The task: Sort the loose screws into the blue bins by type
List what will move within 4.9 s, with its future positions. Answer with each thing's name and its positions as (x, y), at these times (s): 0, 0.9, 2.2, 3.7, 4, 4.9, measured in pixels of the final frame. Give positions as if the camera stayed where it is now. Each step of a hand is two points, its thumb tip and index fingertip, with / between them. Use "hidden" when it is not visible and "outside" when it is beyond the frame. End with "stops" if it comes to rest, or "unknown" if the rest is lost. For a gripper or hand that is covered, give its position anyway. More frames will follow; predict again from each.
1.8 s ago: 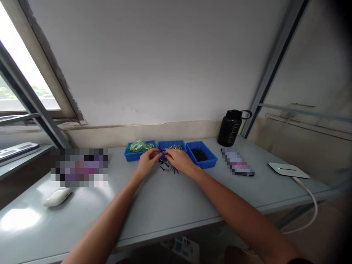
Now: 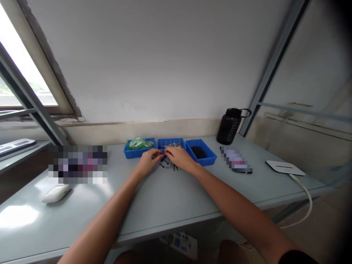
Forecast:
left hand: (162, 155)/(163, 154) (162, 154)/(163, 154) (161, 154)/(163, 154) (159, 159)/(160, 161) (160, 158)/(161, 160) (159, 156)/(160, 158)
right hand: (167, 153)/(164, 154) (167, 154)/(166, 155) (168, 153)/(165, 152) (166, 160)/(167, 161) (166, 160)/(167, 161) (165, 156)/(163, 155)

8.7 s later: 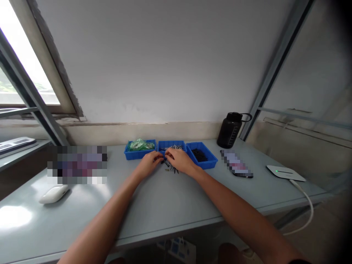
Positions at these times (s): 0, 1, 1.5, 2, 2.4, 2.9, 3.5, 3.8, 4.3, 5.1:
left hand: (162, 158)/(164, 158) (162, 154)/(163, 154) (163, 155)/(164, 155) (163, 154)/(162, 156) (163, 156)/(163, 155) (162, 153)/(162, 149) (163, 156)/(164, 158) (164, 158)/(165, 159) (161, 155)/(164, 156) (170, 173)/(169, 169)
right hand: (167, 155)/(165, 156) (168, 155)/(166, 156) (166, 158)/(166, 160) (167, 156)/(163, 154) (166, 157)/(162, 156) (165, 156)/(164, 156) (166, 156)/(164, 154) (167, 156)/(165, 157) (167, 159)/(165, 157) (182, 147)/(182, 147)

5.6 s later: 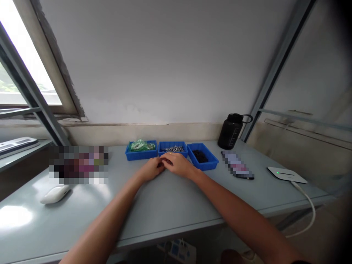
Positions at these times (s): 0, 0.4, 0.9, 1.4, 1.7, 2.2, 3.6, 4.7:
left hand: (164, 165)/(167, 166) (164, 159)/(165, 161) (163, 156)/(164, 158) (161, 155)/(163, 156) stops
right hand: (165, 161)/(159, 160) (171, 152)/(167, 148) (169, 157)/(168, 158) (168, 154)/(167, 156) (169, 153)/(167, 155) (169, 153)/(167, 156) (166, 154)/(164, 155) (168, 154)/(167, 156)

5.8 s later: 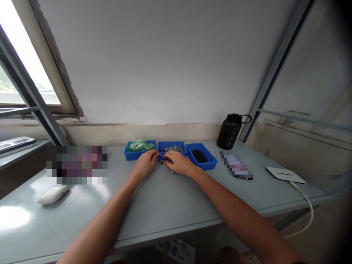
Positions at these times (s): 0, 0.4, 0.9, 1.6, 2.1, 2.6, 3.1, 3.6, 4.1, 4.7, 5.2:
left hand: (158, 154)/(160, 156) (159, 155)/(161, 157) (158, 155)/(159, 154) (159, 161)/(161, 162) (160, 161)/(162, 163) (160, 162)/(162, 164) (160, 162)/(162, 165) (160, 163)/(163, 162) (160, 163)/(163, 165) (162, 160)/(164, 163) (163, 161)/(164, 164)
right hand: (165, 162)/(162, 159) (166, 162)/(163, 159) (172, 152)/(171, 150) (170, 165)/(169, 165) (169, 167)/(167, 167) (169, 166)/(168, 166) (169, 165)/(168, 166) (167, 165)/(167, 166) (167, 163)/(166, 164) (168, 162)/(168, 163) (167, 159)/(165, 158)

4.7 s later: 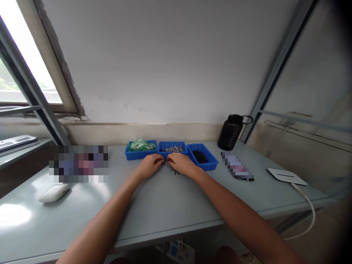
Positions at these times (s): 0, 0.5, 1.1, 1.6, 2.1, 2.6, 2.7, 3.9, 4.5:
right hand: (169, 162)/(169, 163) (168, 159)/(166, 158) (166, 162)/(167, 162) (167, 158)/(165, 157) (169, 157)/(167, 158) (170, 157)/(168, 158) (169, 158)/(168, 158) (169, 155)/(168, 155) (167, 161)/(165, 158)

